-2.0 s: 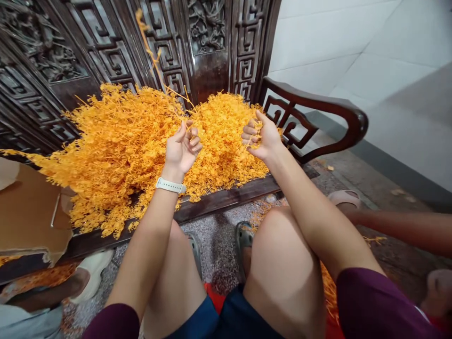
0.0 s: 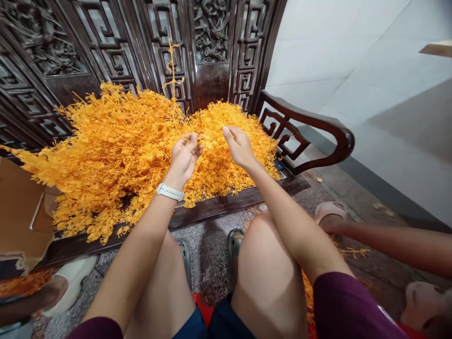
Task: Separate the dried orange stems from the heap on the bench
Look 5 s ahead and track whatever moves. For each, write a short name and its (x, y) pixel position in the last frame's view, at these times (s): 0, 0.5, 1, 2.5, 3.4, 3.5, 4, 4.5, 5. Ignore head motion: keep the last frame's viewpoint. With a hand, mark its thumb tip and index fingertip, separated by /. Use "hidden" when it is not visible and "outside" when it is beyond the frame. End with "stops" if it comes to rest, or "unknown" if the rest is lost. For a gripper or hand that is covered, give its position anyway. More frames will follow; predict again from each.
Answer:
thin, mostly bare dried orange stem: (174, 98) (191, 111) (177, 111) (158, 104) (198, 119) (199, 110) (217, 128) (178, 116) (159, 128)
left hand: (198, 132)/(192, 137) (204, 141)/(198, 143) (209, 156)/(204, 147) (182, 124)/(196, 137) (213, 141)/(208, 147) (210, 137)/(206, 145) (214, 153)/(212, 159) (194, 141)/(186, 141) (168, 131)/(165, 135)
right hand: (220, 129)/(219, 131) (206, 143)/(211, 150) (213, 145)/(220, 149) (264, 140)/(239, 133) (217, 140)/(222, 144) (216, 139)/(222, 144) (210, 153)/(216, 156) (203, 280)/(209, 279) (233, 112)/(227, 120)

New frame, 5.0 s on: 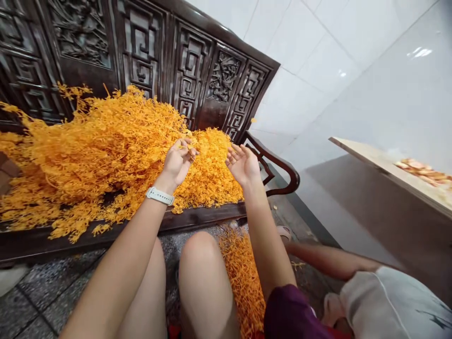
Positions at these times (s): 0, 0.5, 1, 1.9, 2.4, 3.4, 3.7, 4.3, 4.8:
thin, mostly bare dried orange stem: (185, 137) (192, 138) (195, 145) (195, 130) (164, 124) (199, 137) (205, 149) (207, 155) (196, 120)
left hand: (191, 142)/(189, 144) (206, 151)/(204, 157) (209, 153)/(203, 162) (193, 152)/(190, 153) (172, 129)/(173, 137) (203, 151)/(200, 150) (214, 158)/(211, 160) (210, 160)/(209, 163) (199, 156)/(193, 150)
right hand: (239, 143)/(233, 146) (209, 154)/(212, 148) (221, 159)/(213, 164) (201, 167)/(198, 174) (173, 230)/(174, 236) (206, 158)/(204, 157) (211, 155)/(205, 160) (219, 152)/(214, 169) (231, 157)/(225, 175)

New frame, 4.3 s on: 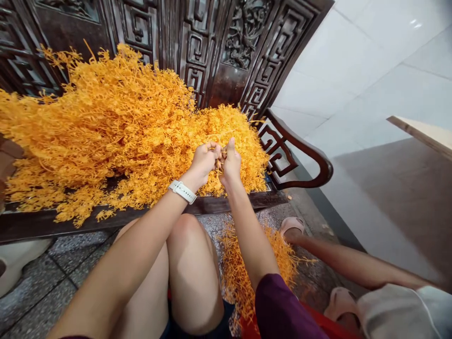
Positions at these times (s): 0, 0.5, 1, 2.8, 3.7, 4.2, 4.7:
thin, mostly bare dried orange stem: (218, 139) (204, 91) (188, 111) (192, 85) (300, 137) hidden hidden
left hand: (221, 146)/(220, 149) (207, 141)/(199, 133) (188, 122)/(187, 122) (206, 121)/(198, 124) (280, 161)/(277, 152) unknown
right hand: (233, 136)/(226, 157) (249, 143)/(239, 166) (239, 126)/(232, 123) unknown

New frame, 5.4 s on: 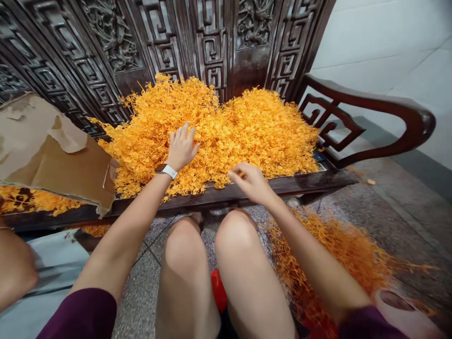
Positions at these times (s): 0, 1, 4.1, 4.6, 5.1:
leafy branched dried orange stem: hidden hidden (231, 154) (228, 152) (198, 140)
left hand: (199, 143)/(197, 127) (190, 152)/(187, 127) (237, 154)/(230, 162) (232, 148)/(232, 153) (197, 132)/(201, 141)
right hand: (229, 171)/(230, 176) (208, 131)/(218, 143) (249, 222)/(252, 220) (258, 271)/(263, 272) unknown

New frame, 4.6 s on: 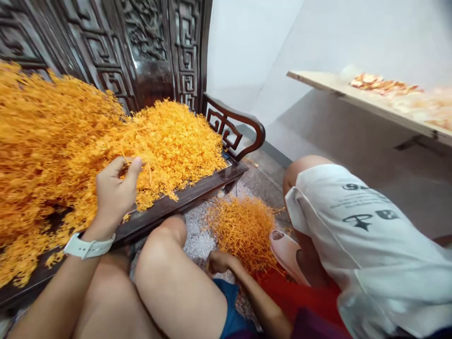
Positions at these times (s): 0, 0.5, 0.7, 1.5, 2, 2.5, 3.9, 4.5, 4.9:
leafy branched dried orange stem: (134, 165) (83, 157) (98, 163) (86, 100) (156, 152) (167, 156) (171, 159) (176, 160) (173, 163)
left hand: (137, 160)/(141, 165) (76, 147)/(90, 157) (92, 150)/(103, 159) (93, 104)/(95, 111) (149, 140)/(147, 141) (154, 149)/(151, 148) (179, 161)/(162, 139) (177, 154)/(175, 159) (177, 152)/(174, 151)

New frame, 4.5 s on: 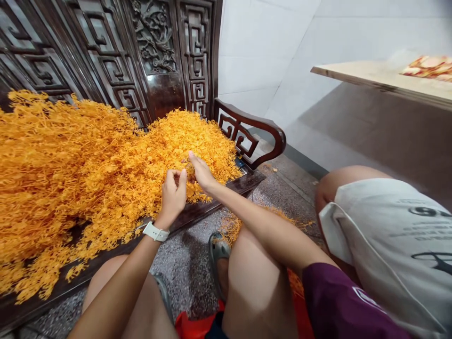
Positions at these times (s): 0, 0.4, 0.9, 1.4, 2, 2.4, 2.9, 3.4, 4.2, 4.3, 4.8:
leafy branched dried orange stem: (184, 177) (181, 181) (180, 179) (179, 182) (179, 182) (176, 178) (178, 183) (179, 183) (177, 186) (175, 186) (162, 200)
left hand: (184, 172)/(183, 176) (184, 169)/(182, 167) (181, 168)/(180, 165) (178, 168)/(175, 170) (171, 166)/(167, 168) (166, 164)/(160, 168) (175, 166)/(168, 167) (177, 166)/(175, 170) (176, 170)/(167, 170) (173, 171)/(164, 170) (168, 176)/(160, 177)
right hand: (188, 150)/(182, 163) (181, 152)/(186, 164) (184, 150)/(183, 165) (178, 153)/(184, 167) (180, 150)/(178, 164) (175, 163)/(179, 165) (172, 157)/(178, 164) (175, 155)/(178, 166) (166, 155)/(171, 169) (164, 156)/(169, 170) (157, 161)/(163, 174)

